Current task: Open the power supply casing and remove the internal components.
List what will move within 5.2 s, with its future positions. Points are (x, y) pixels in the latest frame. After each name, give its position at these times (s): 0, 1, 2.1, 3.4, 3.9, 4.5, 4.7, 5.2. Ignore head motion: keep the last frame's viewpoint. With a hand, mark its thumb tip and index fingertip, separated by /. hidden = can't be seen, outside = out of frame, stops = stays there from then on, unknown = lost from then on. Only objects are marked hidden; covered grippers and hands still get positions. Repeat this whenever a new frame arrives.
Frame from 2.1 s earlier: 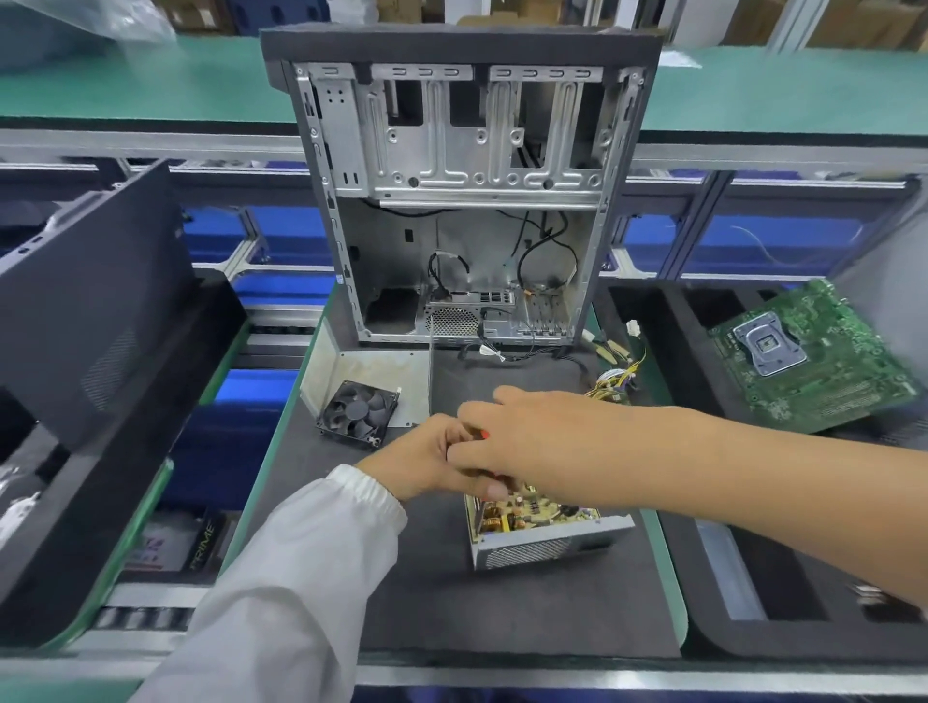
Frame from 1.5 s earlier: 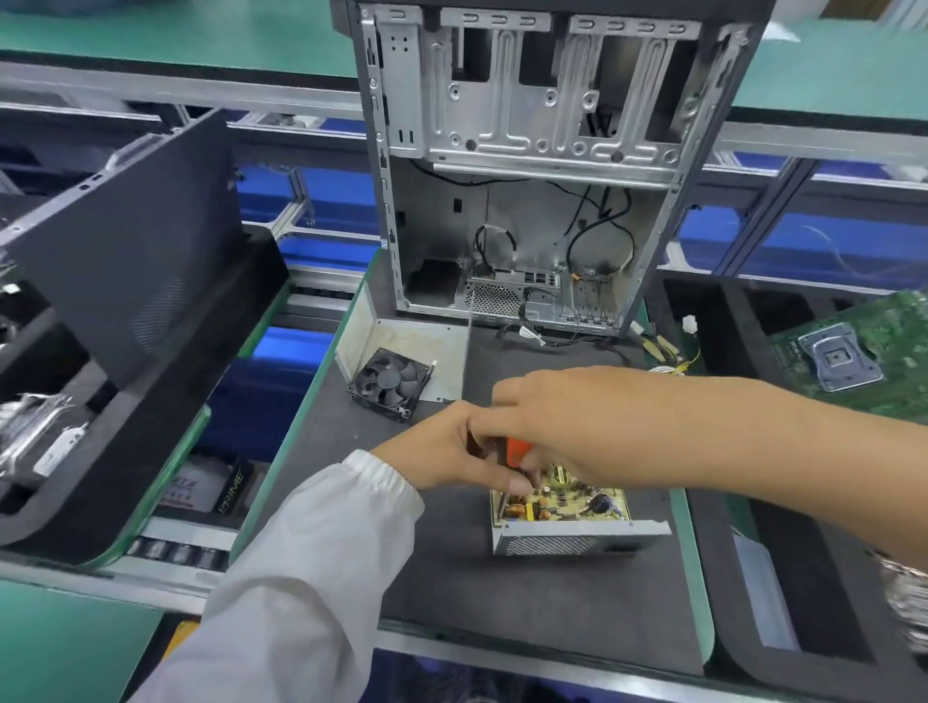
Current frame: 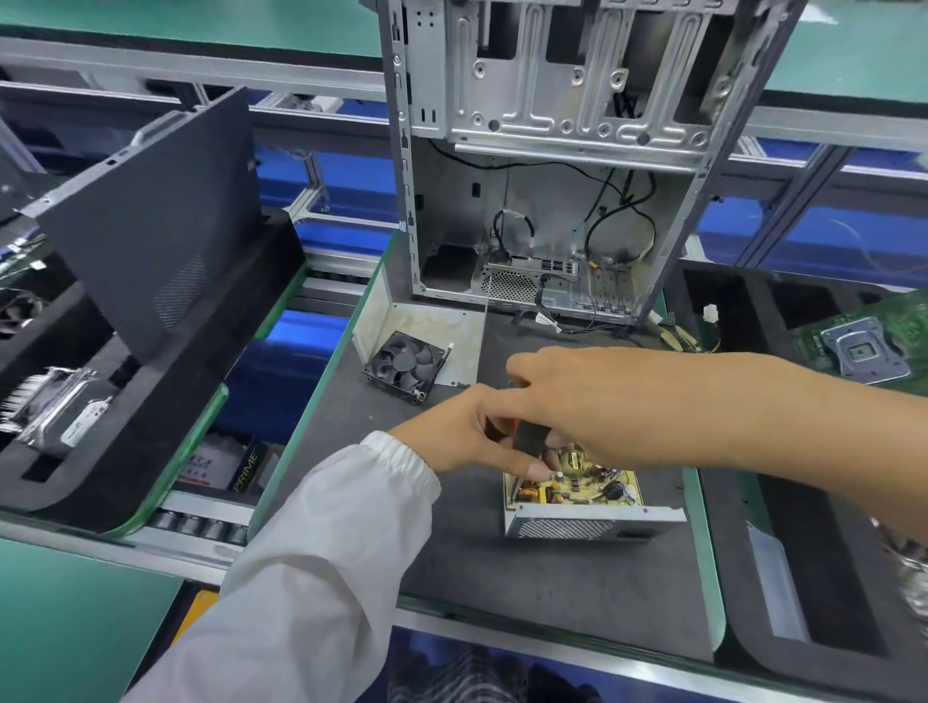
orange and black screwdriver: (528, 439) (532, 436) (519, 427) (532, 430) (549, 423) (573, 414) (568, 422) (543, 438)
left hand: (558, 466)/(572, 438) (545, 473)/(553, 449) (542, 470)/(557, 456) (524, 473)/(537, 442) (516, 506)/(508, 498) (520, 496)/(507, 502) (518, 495)/(508, 496) (509, 506)/(509, 502)
right hand: (531, 430)/(490, 410) (519, 468)/(507, 418) (480, 413)/(520, 376) (526, 436)/(513, 409) (555, 424)/(526, 408) (575, 422)/(551, 401) (569, 431)/(546, 408) (546, 444)/(519, 423)

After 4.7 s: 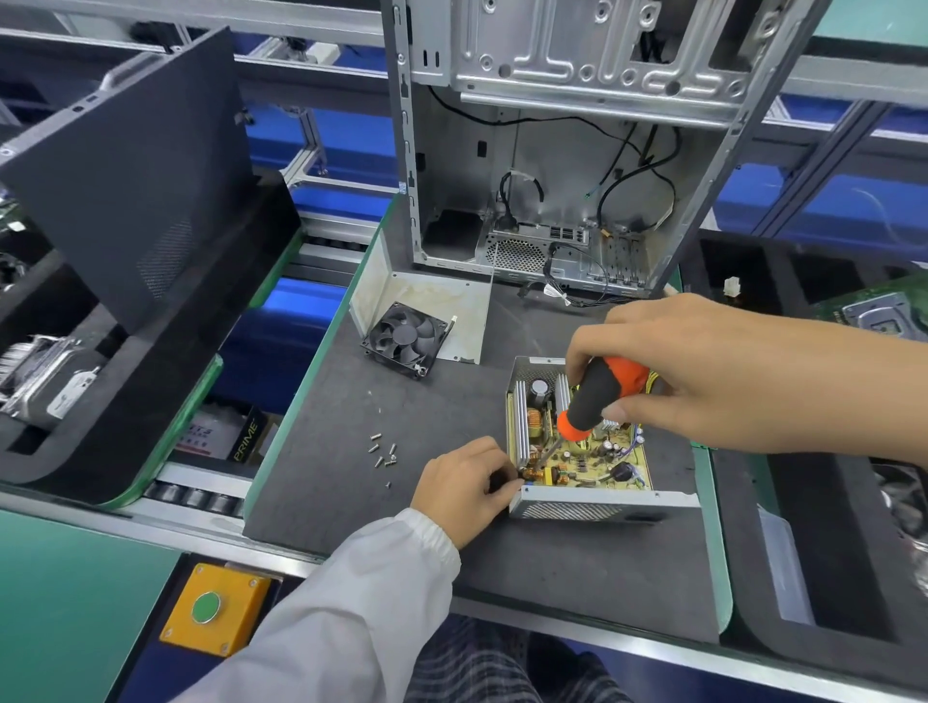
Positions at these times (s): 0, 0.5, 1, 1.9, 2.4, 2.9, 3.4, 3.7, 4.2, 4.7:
orange and black screwdriver: (583, 406) (554, 421) (550, 423) (533, 427) (563, 427) (547, 420) (559, 431) (566, 438) (555, 441) (557, 441)
left hand: (522, 475)/(511, 476) (512, 486)/(512, 481) (510, 486)/(511, 478) (522, 437)/(545, 410) (567, 464)/(548, 441) (553, 459)/(544, 450) (534, 447)/(527, 440) (578, 477)/(581, 441) (569, 478)/(562, 440) (526, 447)/(531, 426)
right hand: (584, 415)/(559, 390) (556, 428)/(528, 405) (554, 430)/(525, 405) (524, 428)/(523, 410) (532, 419)/(595, 416) (621, 433)/(540, 415) (574, 416)/(526, 411) (583, 439)/(622, 435) (559, 420)/(602, 415) (552, 430)/(571, 406)

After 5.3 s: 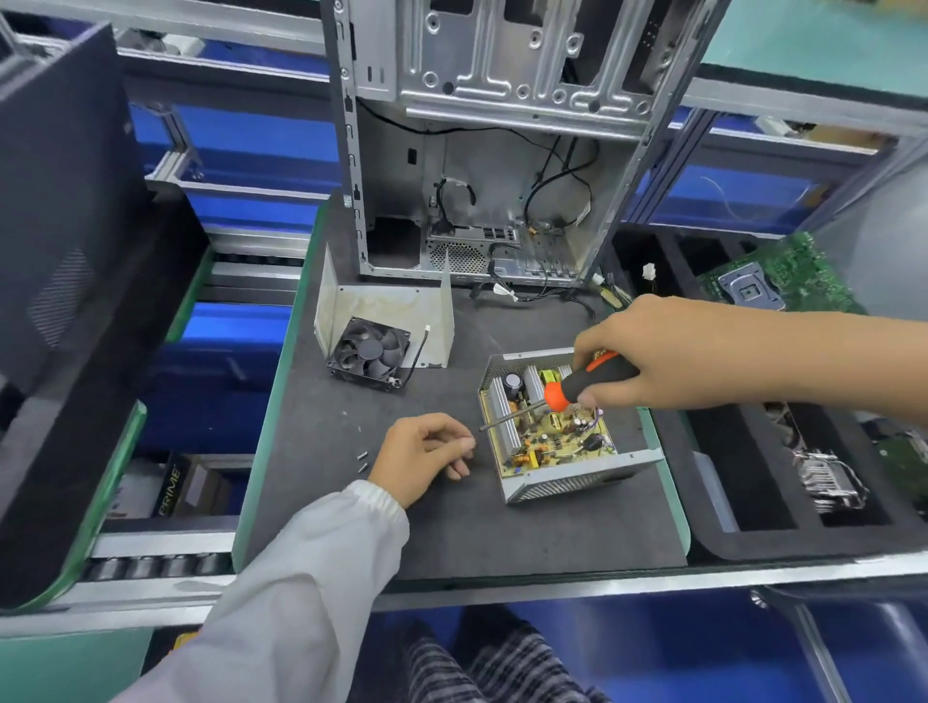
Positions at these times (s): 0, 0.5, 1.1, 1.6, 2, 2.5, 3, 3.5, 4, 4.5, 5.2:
orange and black screwdriver: (570, 388) (714, 358) (718, 389) (709, 393) (708, 397) (705, 395) (704, 397) (707, 386) (694, 395) (698, 394) (690, 393)
open power supply with circuit board: (555, 431) (596, 422) (578, 417) (565, 415) stops
left hand: (465, 444)/(470, 444) (590, 356)/(592, 384) (600, 380)/(600, 384) (595, 378)/(598, 382) (595, 378)/(596, 381) (598, 380)/(600, 384) (598, 379)/(599, 383) (601, 379)/(601, 384) (602, 377)/(602, 385) (606, 383)/(607, 388) (662, 424)/(662, 429)
right hand: (566, 393)/(570, 371) (713, 360)/(702, 346) (707, 387)/(701, 373) (700, 394)/(693, 379) (696, 397)/(692, 381) (694, 393)/(687, 377) (694, 395)/(694, 379) (691, 385)/(721, 364) (675, 392)/(715, 376) (675, 388)/(725, 367) (693, 403)/(745, 392)

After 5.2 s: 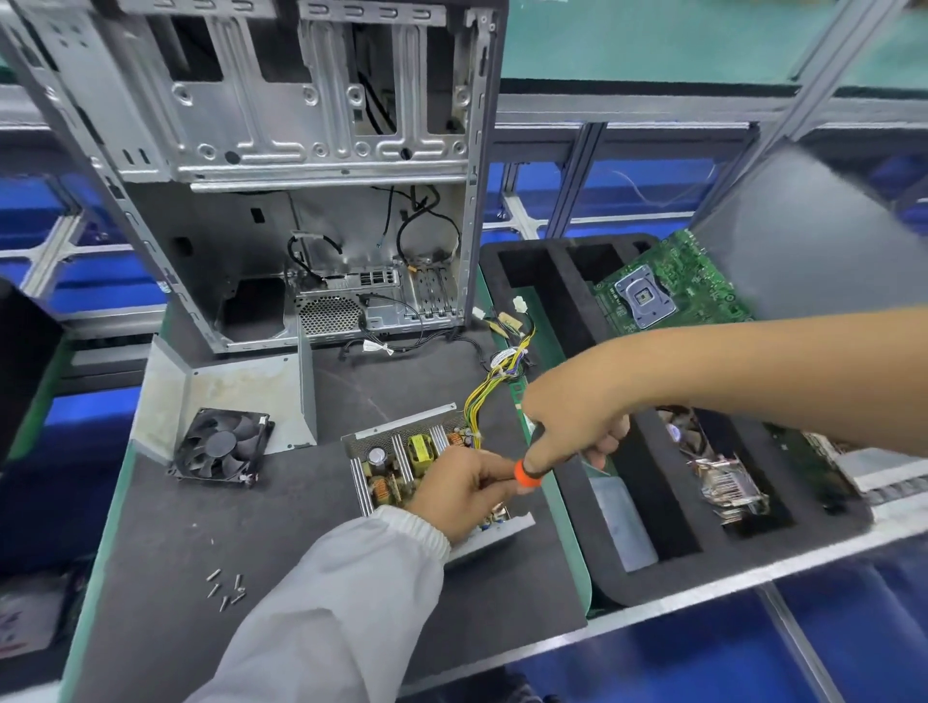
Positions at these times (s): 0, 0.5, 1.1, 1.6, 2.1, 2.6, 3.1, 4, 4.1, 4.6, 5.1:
orange and black screwdriver: (532, 461) (540, 466) (517, 460) (528, 466) (533, 467) (536, 469) (534, 463) (548, 482) (549, 477) (545, 467) (542, 452)
left hand: (530, 483)/(533, 487) (536, 486)/(538, 496) (534, 483)/(535, 478) (544, 486)/(542, 485) (541, 486)/(535, 492) (543, 488)/(535, 495) (531, 486)/(511, 499) (549, 493)/(548, 490) (552, 490)/(554, 490) (543, 489)/(514, 495) (514, 481)/(525, 473)
right hand: (537, 471)/(584, 453) (547, 440)/(522, 424) (506, 424)/(518, 422) (548, 432)/(526, 420) (559, 453)/(522, 433) (549, 493)/(509, 437) (520, 499)/(529, 422) (524, 460)/(584, 438) (554, 447)/(559, 432) (567, 481)/(528, 443) (555, 442)/(529, 421)

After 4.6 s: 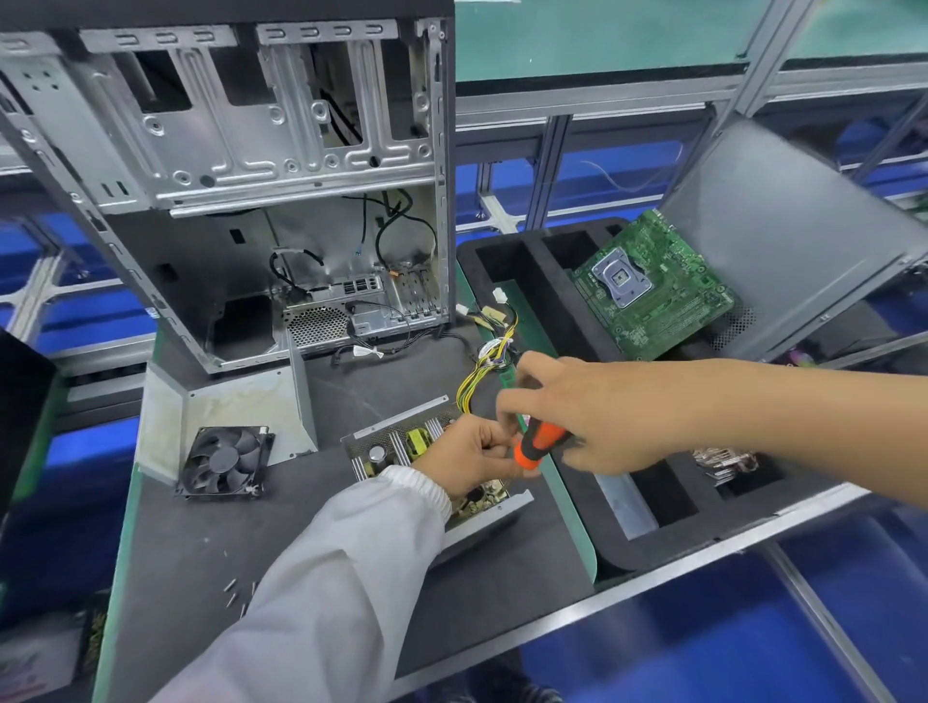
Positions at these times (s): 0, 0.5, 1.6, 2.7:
orange and black screwdriver: (534, 444) (530, 429) (550, 350) (527, 350)
left hand: (537, 467)/(509, 475) (509, 464)/(518, 454) (426, 357)/(453, 371) (451, 387)/(446, 386)
right hand: (555, 454)/(516, 423) (541, 419)/(515, 403) (544, 352)/(545, 335) (513, 341)/(531, 333)

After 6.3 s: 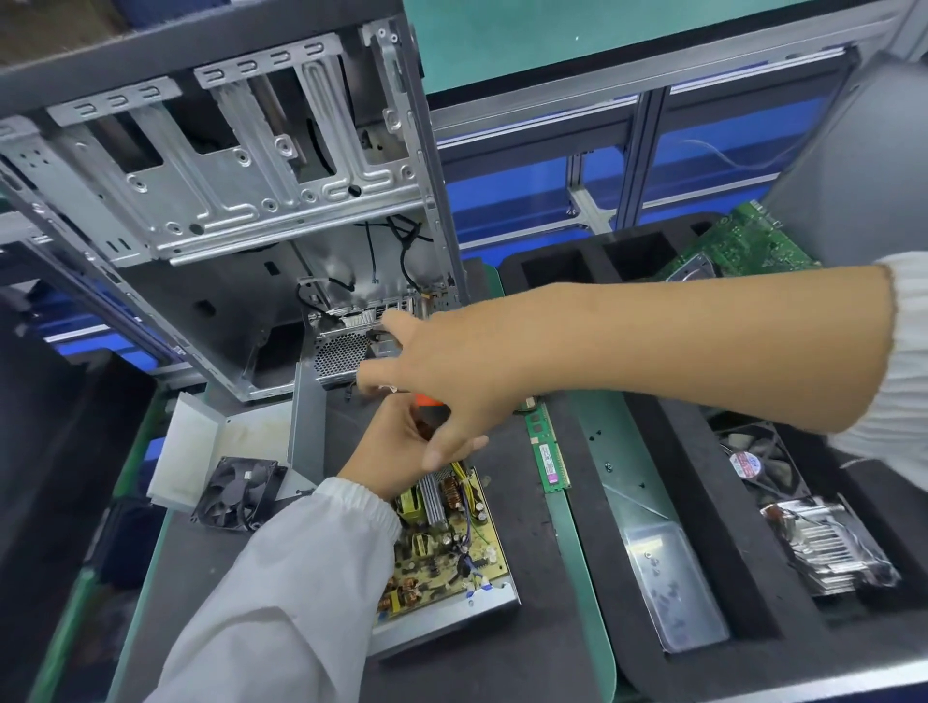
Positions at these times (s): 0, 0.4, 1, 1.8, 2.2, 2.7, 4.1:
orange and black screwdriver: hidden hidden (445, 325) (233, 435) (232, 469) (254, 479) (260, 481)

